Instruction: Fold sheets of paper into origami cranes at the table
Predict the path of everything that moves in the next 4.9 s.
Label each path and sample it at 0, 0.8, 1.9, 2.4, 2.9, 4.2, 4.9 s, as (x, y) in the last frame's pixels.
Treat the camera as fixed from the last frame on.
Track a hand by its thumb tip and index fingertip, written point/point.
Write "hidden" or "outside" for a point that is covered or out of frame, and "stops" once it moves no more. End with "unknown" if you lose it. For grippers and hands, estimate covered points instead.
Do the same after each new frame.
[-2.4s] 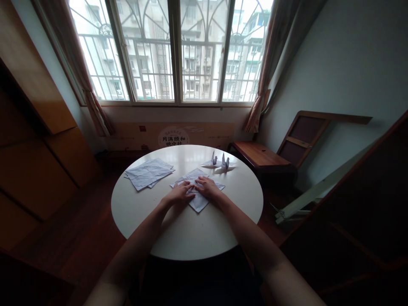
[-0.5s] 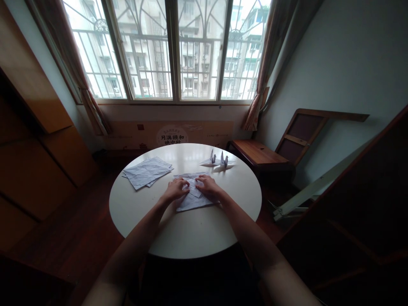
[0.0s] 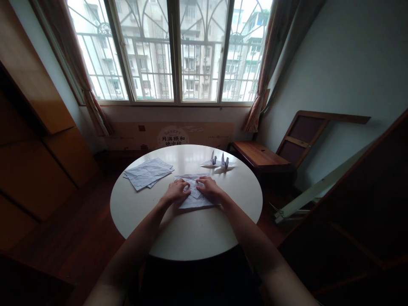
creased white paper sheet: (194, 191) (194, 191) (194, 191) (194, 191) (194, 191) (190, 184) (193, 188)

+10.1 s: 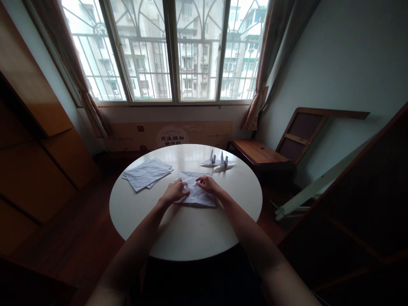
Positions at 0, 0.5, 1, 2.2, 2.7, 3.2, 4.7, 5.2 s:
right hand: (197, 183)/(195, 182) (201, 183)/(200, 180) (200, 182)/(199, 179) (204, 181)/(204, 178) stops

